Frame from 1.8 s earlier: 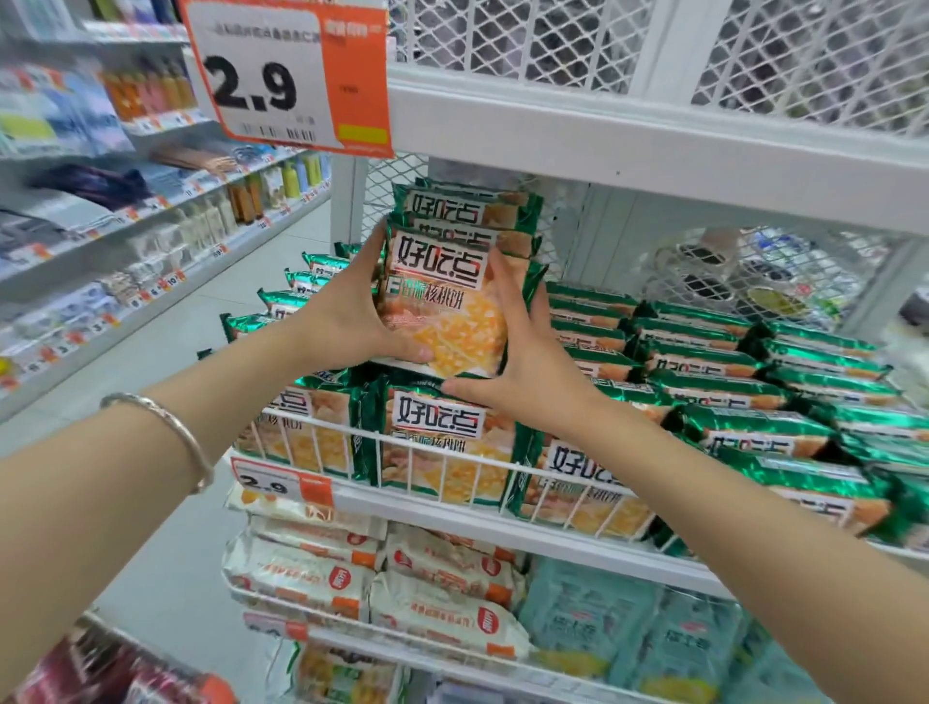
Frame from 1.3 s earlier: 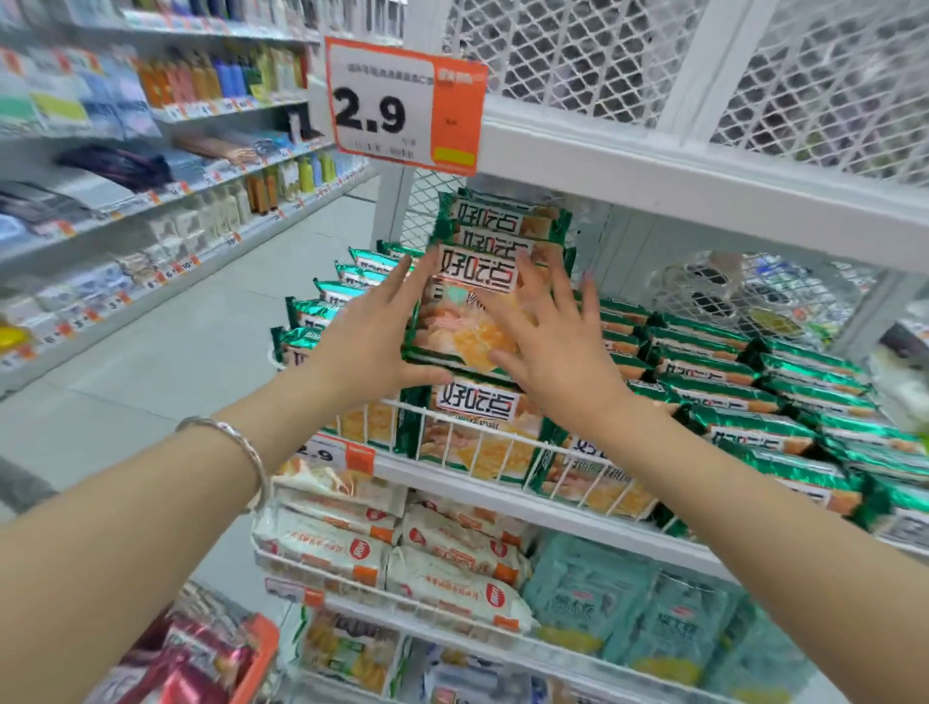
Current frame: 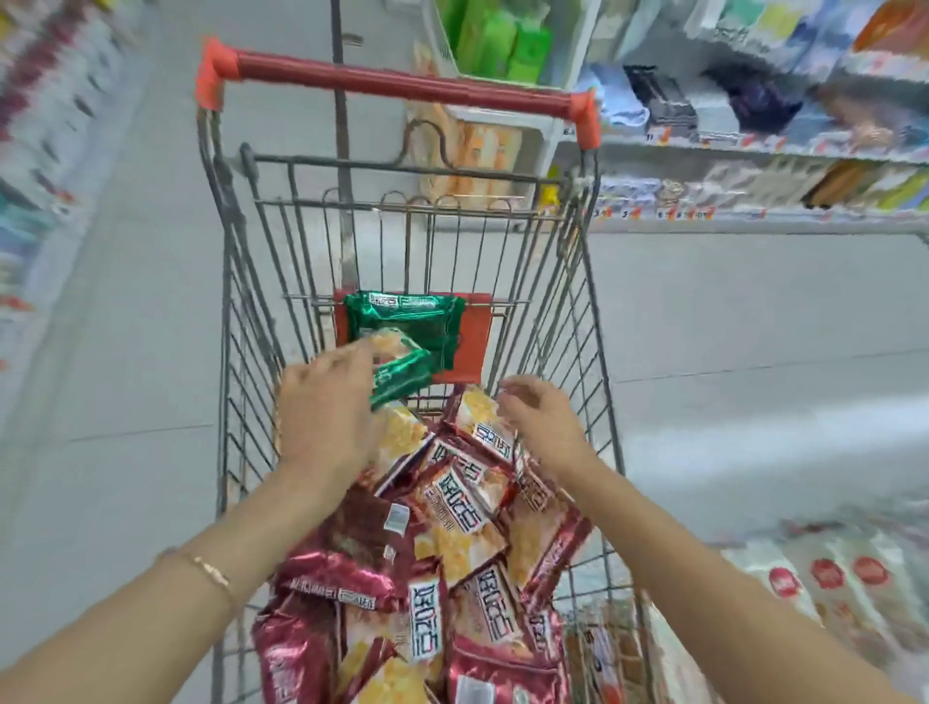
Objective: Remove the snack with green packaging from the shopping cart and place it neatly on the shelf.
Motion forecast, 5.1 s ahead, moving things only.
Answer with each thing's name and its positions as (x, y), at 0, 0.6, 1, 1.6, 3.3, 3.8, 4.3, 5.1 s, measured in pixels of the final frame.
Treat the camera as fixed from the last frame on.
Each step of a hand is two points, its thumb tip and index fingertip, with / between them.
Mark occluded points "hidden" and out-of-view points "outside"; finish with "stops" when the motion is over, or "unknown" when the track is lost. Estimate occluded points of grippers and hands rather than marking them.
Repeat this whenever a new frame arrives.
green biscuit packet: (389, 366) (371, 422) (359, 467) (346, 456) hidden hidden hidden hidden
green biscuit packet: (414, 322) (414, 322) (422, 361) (430, 443) hidden hidden hidden hidden
left hand: (393, 409)/(379, 354) (380, 407)/(349, 421) (352, 449)/(342, 452) (342, 404)/(369, 434) unknown
right hand: (499, 396)/(497, 385) (432, 353)/(436, 355) (448, 387)/(463, 342) (487, 467)/(475, 455) unknown

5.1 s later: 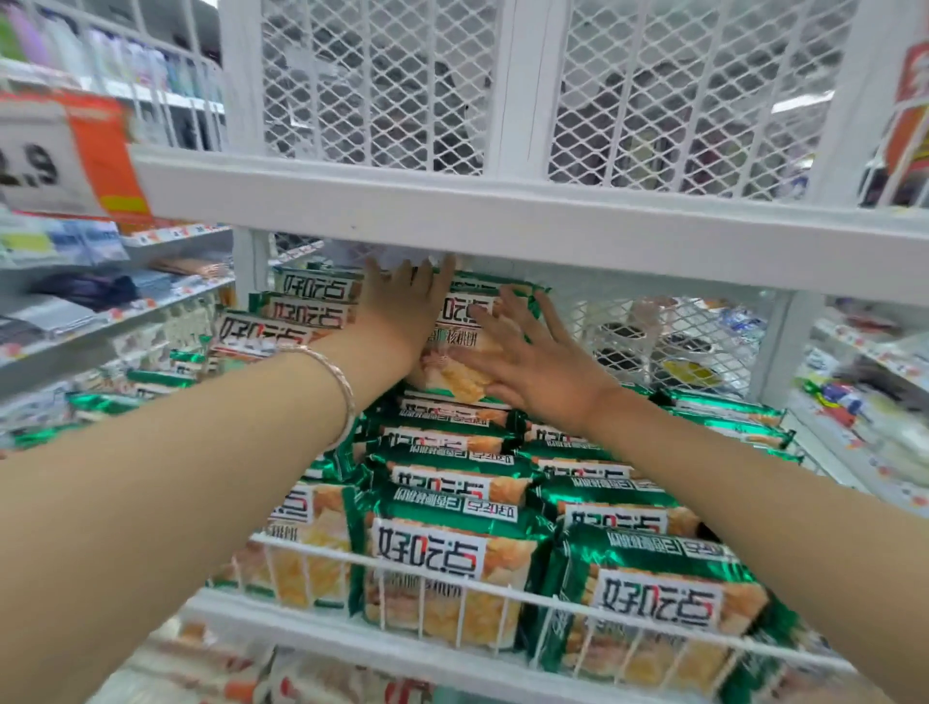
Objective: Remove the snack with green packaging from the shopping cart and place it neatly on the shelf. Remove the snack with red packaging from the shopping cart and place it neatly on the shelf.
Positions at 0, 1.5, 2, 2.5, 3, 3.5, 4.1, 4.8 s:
right hand: (484, 389)/(450, 344) outside outside outside outside outside outside unknown

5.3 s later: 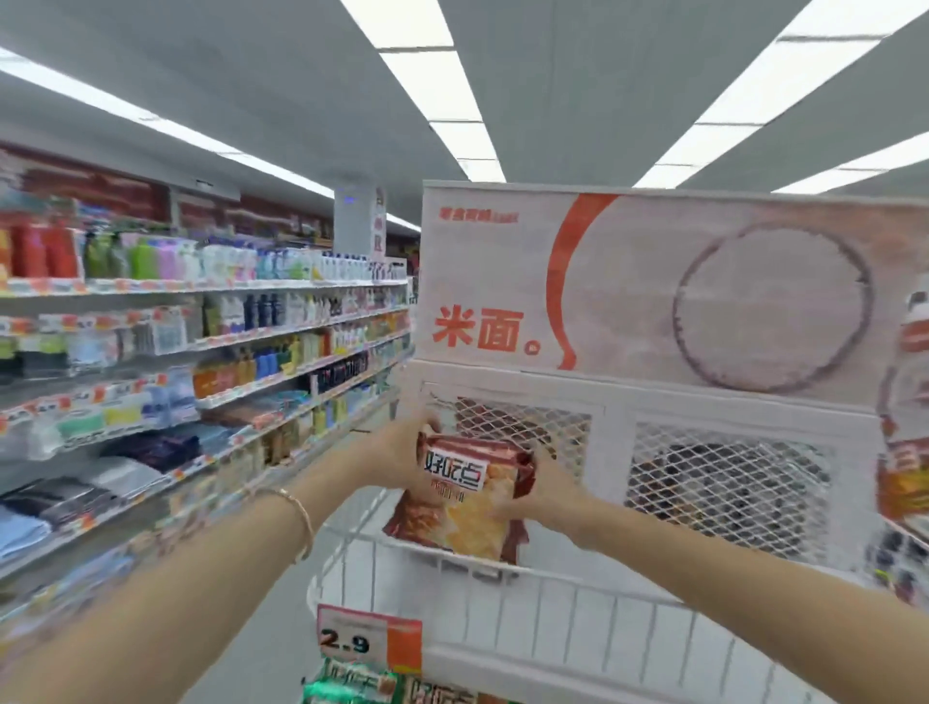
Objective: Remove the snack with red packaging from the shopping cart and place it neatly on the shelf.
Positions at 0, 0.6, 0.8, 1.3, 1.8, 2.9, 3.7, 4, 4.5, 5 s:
red biscuit packet: (464, 496) (442, 485) (439, 487) (435, 489) (443, 453) stops
left hand: (446, 506)/(442, 436) (418, 513)/(467, 427) (409, 503)/(457, 425) (402, 510)/(454, 426) (281, 508)/(284, 463) unknown
right hand: (486, 528)/(521, 451) (463, 508)/(493, 415) (479, 535)/(461, 485) (484, 545)/(459, 500) (412, 481)/(403, 469) outside outside outside outside outside

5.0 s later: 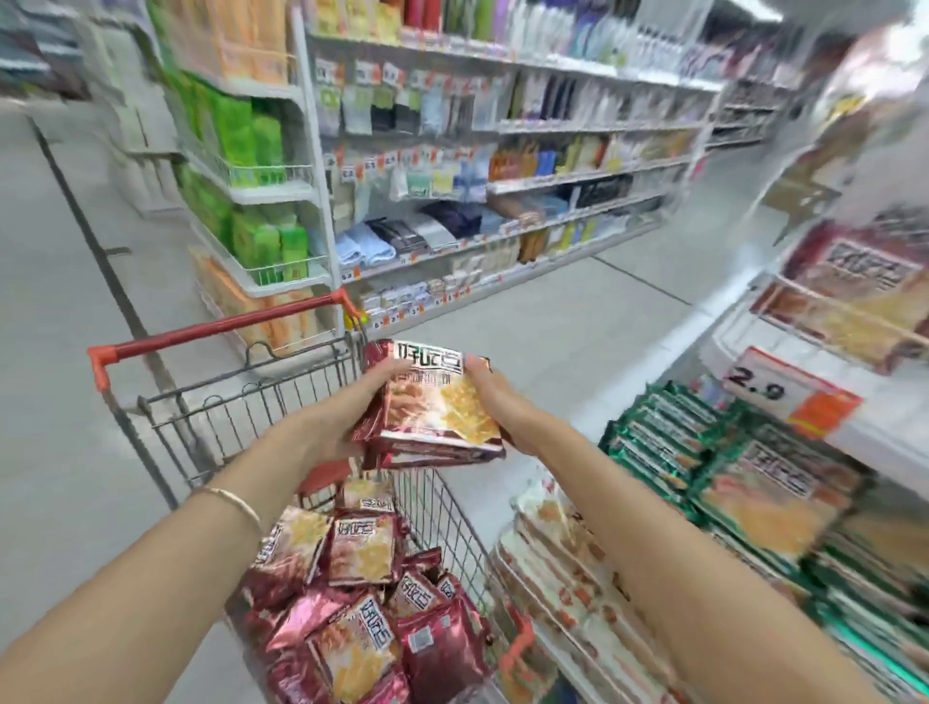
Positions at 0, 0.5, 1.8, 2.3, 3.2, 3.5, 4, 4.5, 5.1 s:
red biscuit packet: (428, 454) (843, 299) (909, 269) outside (925, 261) hidden hidden hidden hidden
red biscuit packet: (433, 399) (872, 225) (842, 323) (865, 326) stops
red biscuit packet: (440, 649) (440, 649) (440, 649) (440, 649) (440, 649) (440, 649) (428, 657) (408, 607) (317, 594)
left hand: (420, 367)/(423, 408) (865, 159)/(822, 221) (798, 318)/(871, 234) (816, 339)/outside (534, 351)/(517, 336) (374, 499)/(368, 487) (332, 600)/(331, 598) (375, 557)/(372, 603) (320, 565)/(275, 588)
right hand: (467, 347)/(459, 380) (875, 240)/(840, 247) outside/(901, 293) (879, 382)/(857, 330) (635, 353)/(613, 314) (467, 530)/(445, 485) (440, 654)/(415, 594) (442, 589)/(432, 605) (427, 623)/(445, 616)

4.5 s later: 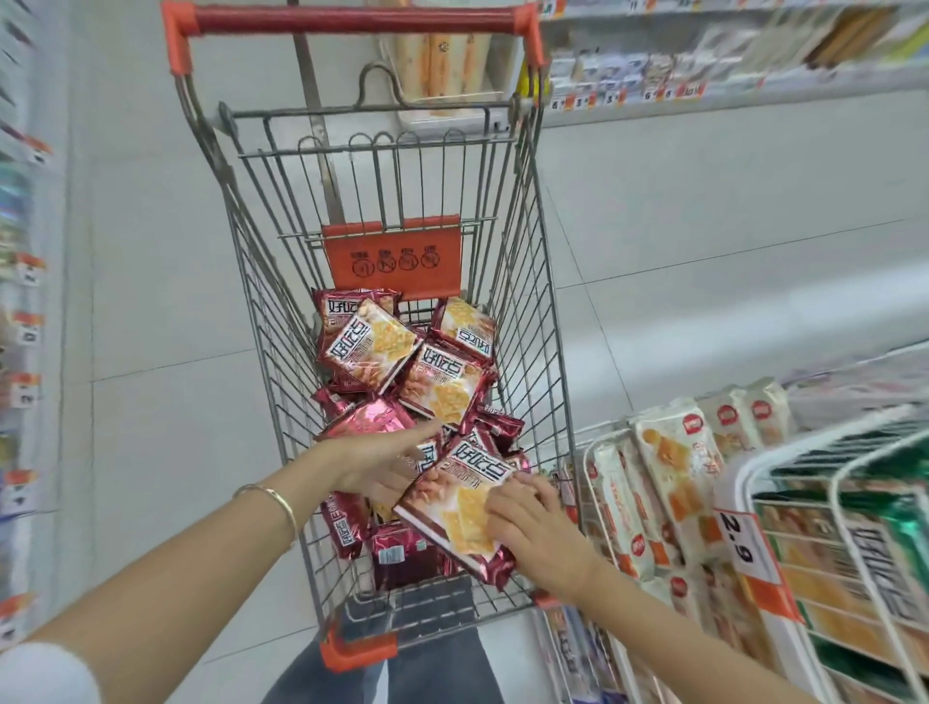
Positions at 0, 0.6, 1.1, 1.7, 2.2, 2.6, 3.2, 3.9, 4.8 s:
red biscuit packet: (462, 504) (378, 420) (410, 365) outside hidden hidden hidden hidden hidden
red biscuit packet: (476, 466) (471, 472) (502, 399) outside hidden hidden hidden hidden hidden
left hand: (445, 429)/(429, 460) (385, 402)/(339, 396) (396, 311)/(397, 325) outside unknown
right hand: (507, 515)/(488, 519) (480, 488)/(501, 489) (542, 400)/(548, 384) unknown

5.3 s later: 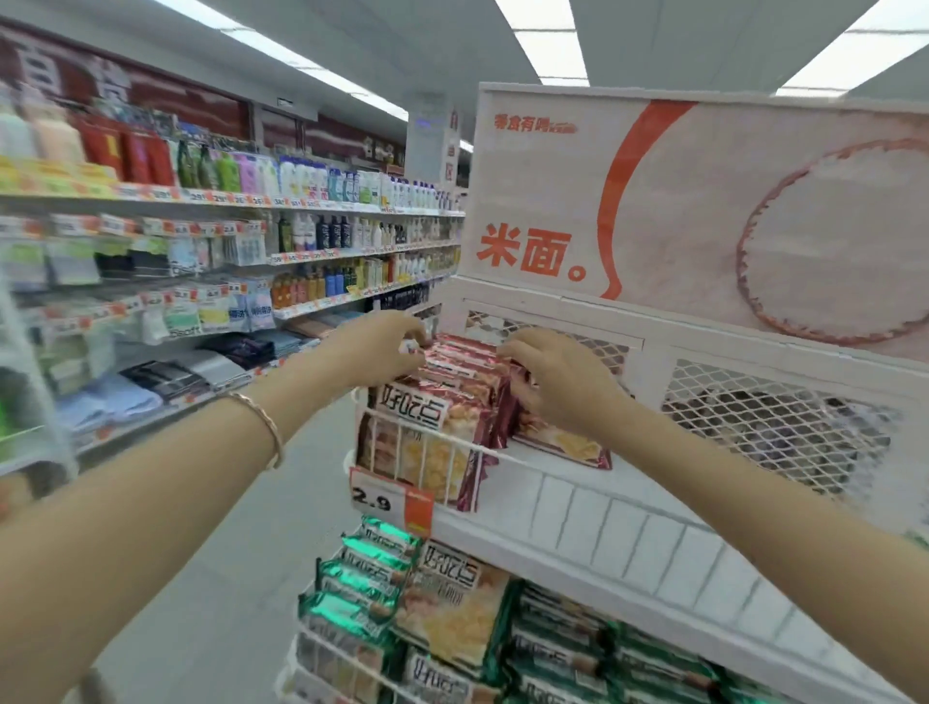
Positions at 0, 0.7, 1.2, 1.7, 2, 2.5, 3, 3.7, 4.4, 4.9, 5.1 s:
red biscuit packet: outside outside outside outside outside outside outside (426, 387) (593, 401) (586, 394) (585, 396)
red biscuit packet: outside outside outside outside outside outside outside (448, 298) (556, 449) (546, 451) (543, 451)
left hand: (428, 358)/(425, 347) outside outside outside outside outside outside (421, 307)/(417, 318) (534, 465)/(564, 364) (528, 454)/(548, 361) (529, 448)/(551, 362)
right hand: (513, 373)/(503, 359) outside outside outside outside outside outside (454, 290)/(486, 270) (594, 490)/(601, 418) (585, 471)/(601, 400) (574, 477)/(587, 396)

